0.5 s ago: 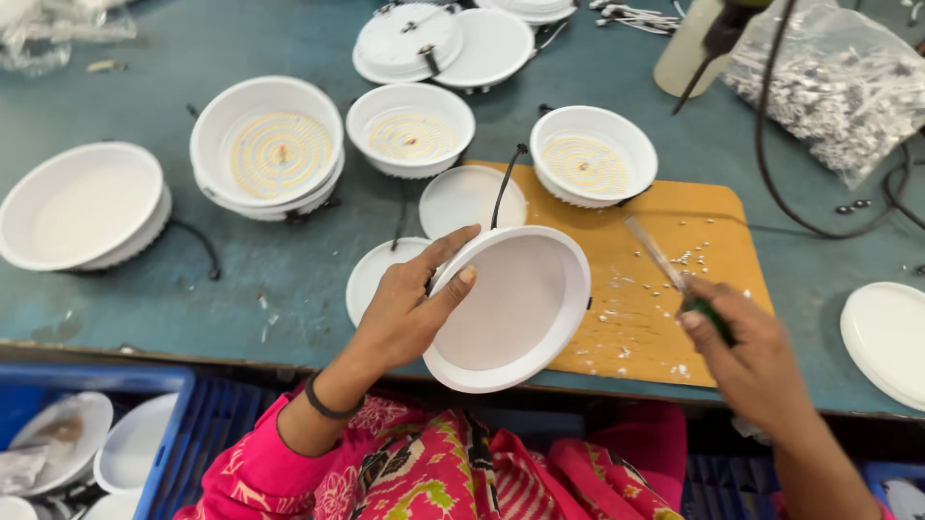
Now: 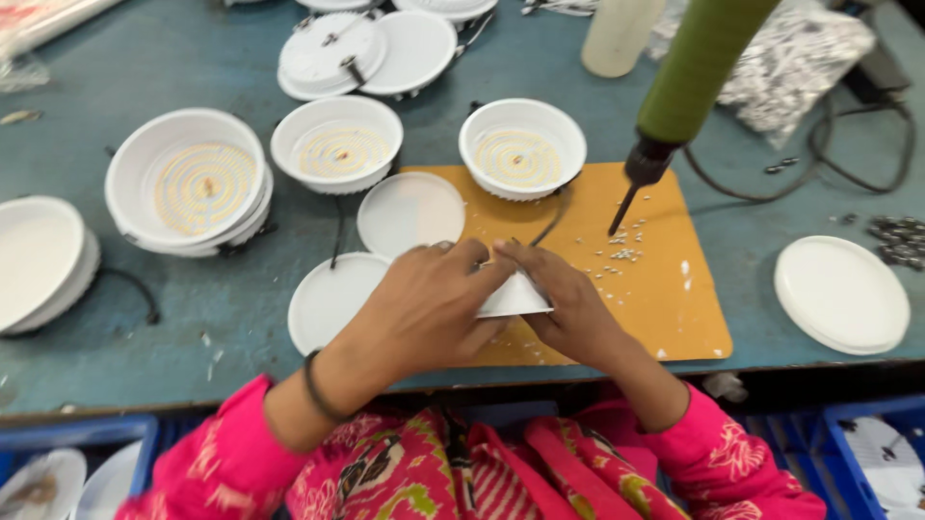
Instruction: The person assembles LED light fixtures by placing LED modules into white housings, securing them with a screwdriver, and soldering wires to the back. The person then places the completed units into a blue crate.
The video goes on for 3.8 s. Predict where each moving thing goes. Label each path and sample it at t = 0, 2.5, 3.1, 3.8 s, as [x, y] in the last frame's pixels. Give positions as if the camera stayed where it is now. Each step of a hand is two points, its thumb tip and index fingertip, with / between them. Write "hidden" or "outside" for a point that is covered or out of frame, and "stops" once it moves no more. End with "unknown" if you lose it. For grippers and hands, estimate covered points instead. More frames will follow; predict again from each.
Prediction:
white round LED fixture with diffuser and black cable: [506, 293] [462, 273] [527, 300] [536, 289]
olive green electric screwdriver: [691, 79] hidden [879, 227] [844, 187]
left hand: [483, 328]/[497, 254] [554, 257]/[540, 197] [540, 296]/[554, 218] [527, 299]/[543, 211]
right hand: [517, 313]/[517, 241] outside/[305, 506] outside outside

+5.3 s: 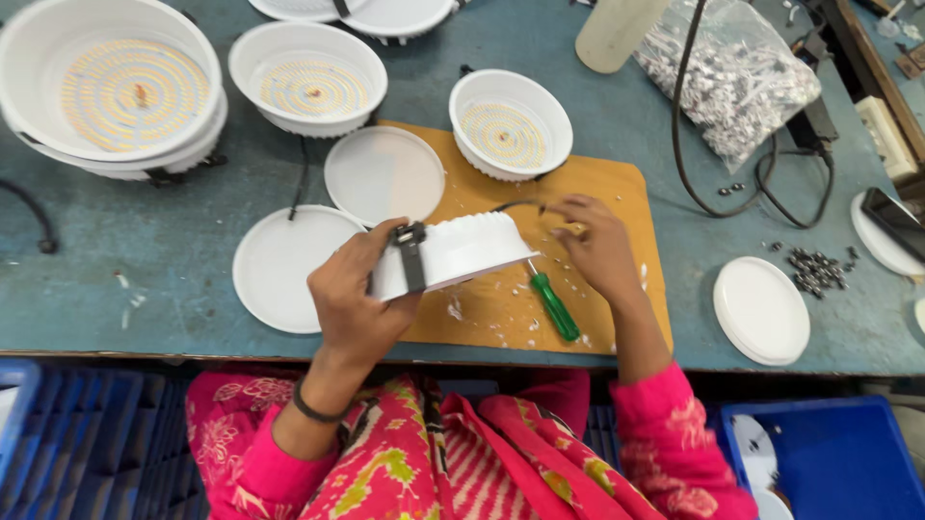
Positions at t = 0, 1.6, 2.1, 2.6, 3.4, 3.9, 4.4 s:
white round LED fixture with diffuser and black cable: [451, 256] [499, 291] [487, 294] [491, 284] [496, 286] [499, 284] [495, 278]
olive green electric screwdriver: hidden hidden hidden outside [769, 256] [755, 255] [750, 71]
left hand: [415, 277]/[400, 224] [533, 312]/[534, 225] [502, 307]/[525, 235] [498, 294]/[522, 214] [502, 292]/[540, 213] [510, 287]/[535, 207] [501, 275]/[522, 203]

